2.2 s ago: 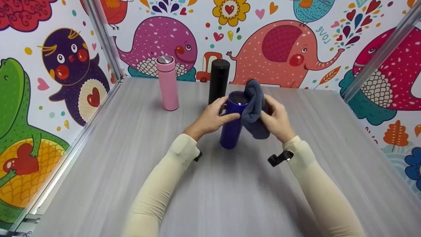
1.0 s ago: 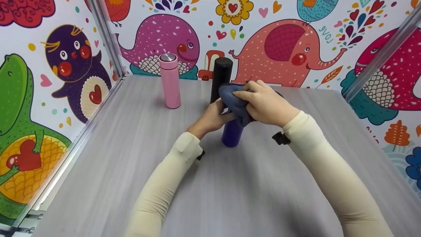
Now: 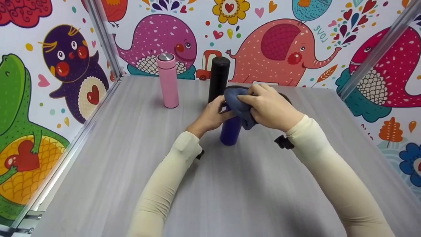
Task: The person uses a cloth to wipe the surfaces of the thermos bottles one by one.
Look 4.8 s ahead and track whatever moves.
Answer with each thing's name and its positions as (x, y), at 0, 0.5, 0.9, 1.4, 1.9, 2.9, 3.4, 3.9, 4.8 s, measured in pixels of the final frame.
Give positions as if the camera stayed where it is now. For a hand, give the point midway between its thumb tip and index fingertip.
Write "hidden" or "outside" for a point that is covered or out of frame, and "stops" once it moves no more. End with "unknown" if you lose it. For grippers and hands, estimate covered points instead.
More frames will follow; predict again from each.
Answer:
blue thermos bottle: (232, 120) (233, 119) (233, 118) (226, 104) (214, 85) (207, 83) (213, 84) stops
dark blue-grey cloth: (241, 105) (244, 100) (253, 104) (268, 98) (276, 94) (252, 109) (259, 97) (259, 95) (259, 100)
left hand: (236, 107) (237, 104) (236, 104) (217, 95) (185, 80) (176, 84) stops
right hand: (244, 104) (244, 96) (255, 100) (272, 93) (281, 90) (255, 107) (262, 95) (258, 93) (261, 97)

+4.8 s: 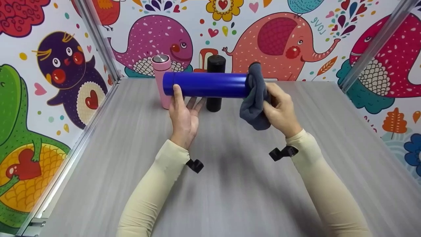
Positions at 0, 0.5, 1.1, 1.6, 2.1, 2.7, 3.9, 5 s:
blue thermos bottle: (206, 85) (209, 86) (213, 67) (252, 45) (269, 76) (269, 85) stops
dark blue-grey cloth: (255, 98) (257, 102) (255, 128) (272, 132) (285, 136) (289, 141) (286, 114) hidden
left hand: (174, 87) (176, 86) (186, 61) (246, 35) (272, 63) (270, 72) (219, 108) unknown
right hand: (256, 95) (256, 99) (257, 124) (274, 130) (287, 133) (288, 138) (288, 112) unknown

